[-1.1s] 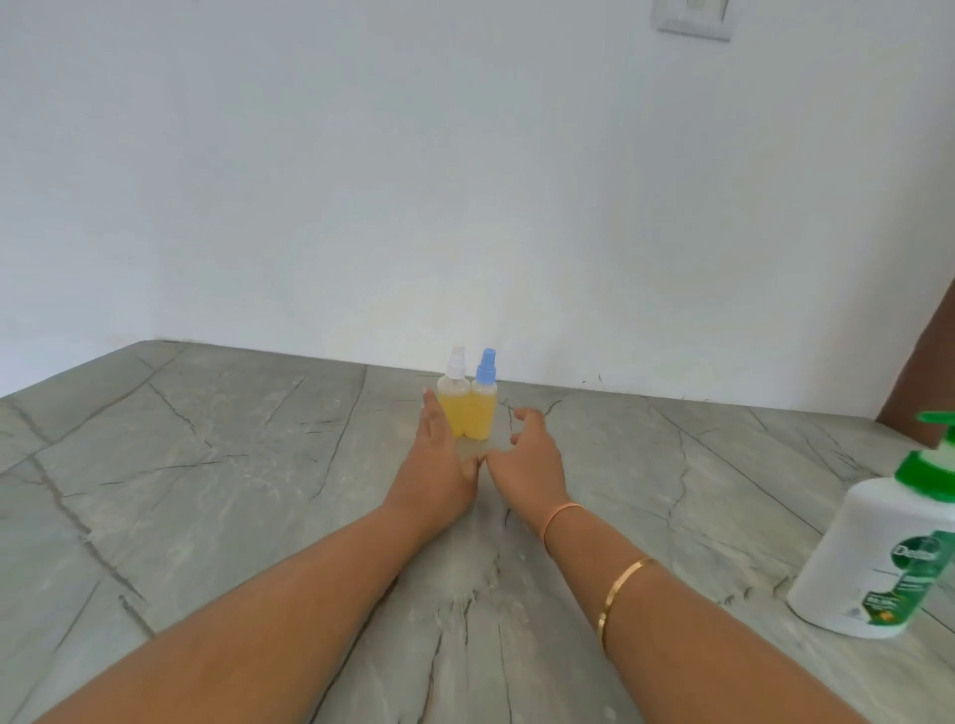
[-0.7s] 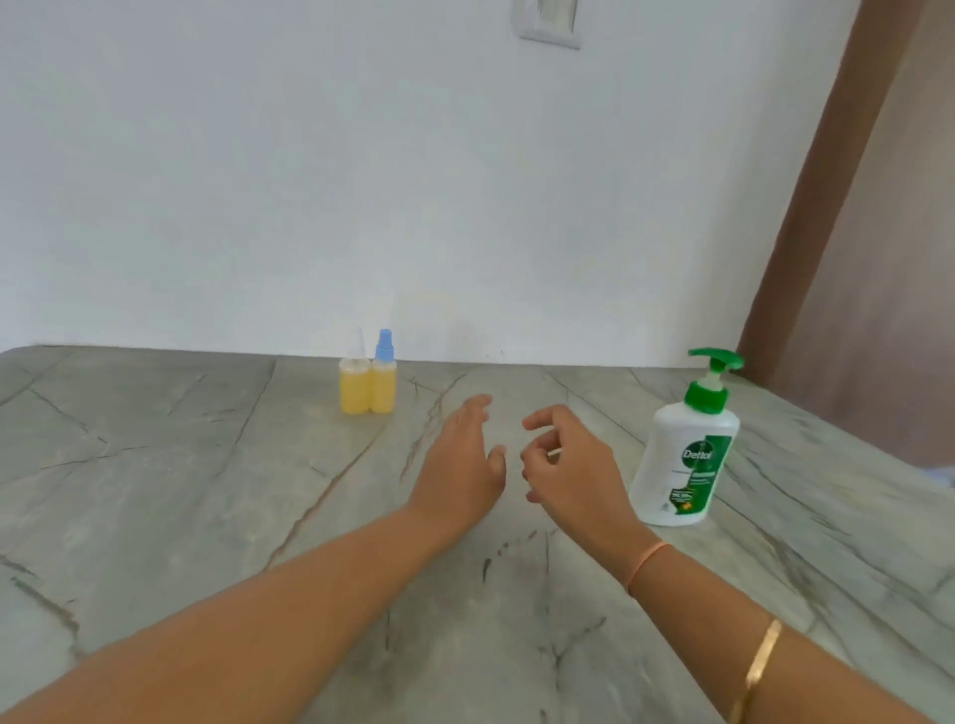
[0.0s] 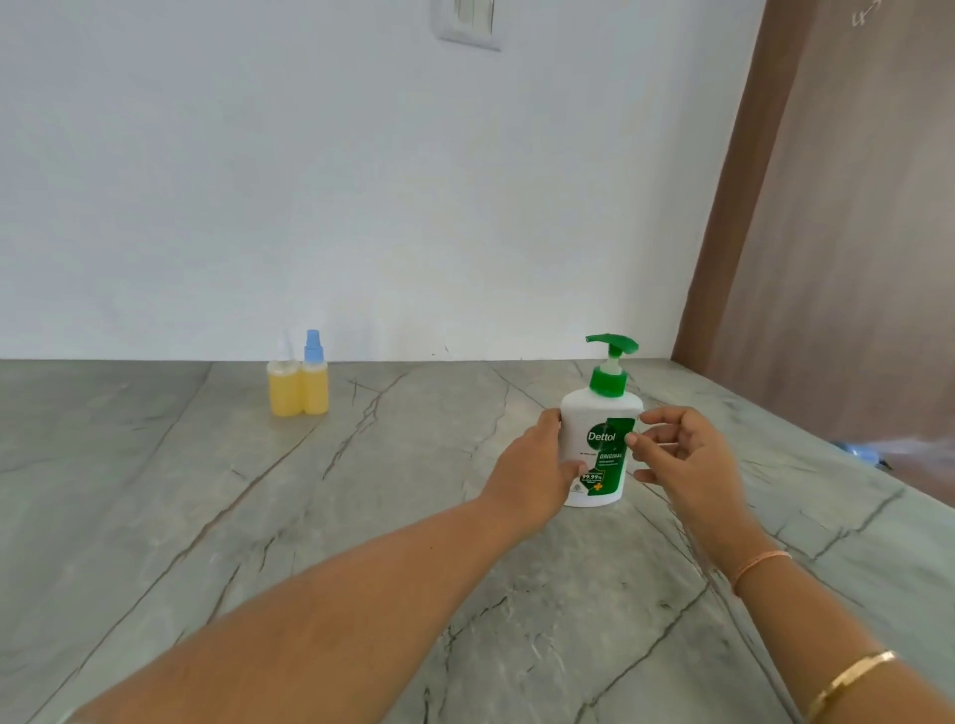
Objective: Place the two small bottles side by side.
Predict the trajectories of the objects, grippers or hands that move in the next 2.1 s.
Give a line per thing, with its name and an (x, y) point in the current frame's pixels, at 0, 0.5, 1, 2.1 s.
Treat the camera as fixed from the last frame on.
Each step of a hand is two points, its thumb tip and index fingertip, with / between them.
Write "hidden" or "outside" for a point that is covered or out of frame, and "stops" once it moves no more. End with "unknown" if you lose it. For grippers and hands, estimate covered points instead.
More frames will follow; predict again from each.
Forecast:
white Dettol pump bottle: (598, 436) (563, 432) (435, 412) (376, 377)
left hand: (585, 454)/(569, 414) (547, 450)/(532, 412) (418, 429)/(411, 388) (356, 397)/(356, 377)
right hand: (626, 431)/(637, 415) (577, 436)/(585, 416) (425, 440)/(446, 396) (369, 416)/(389, 383)

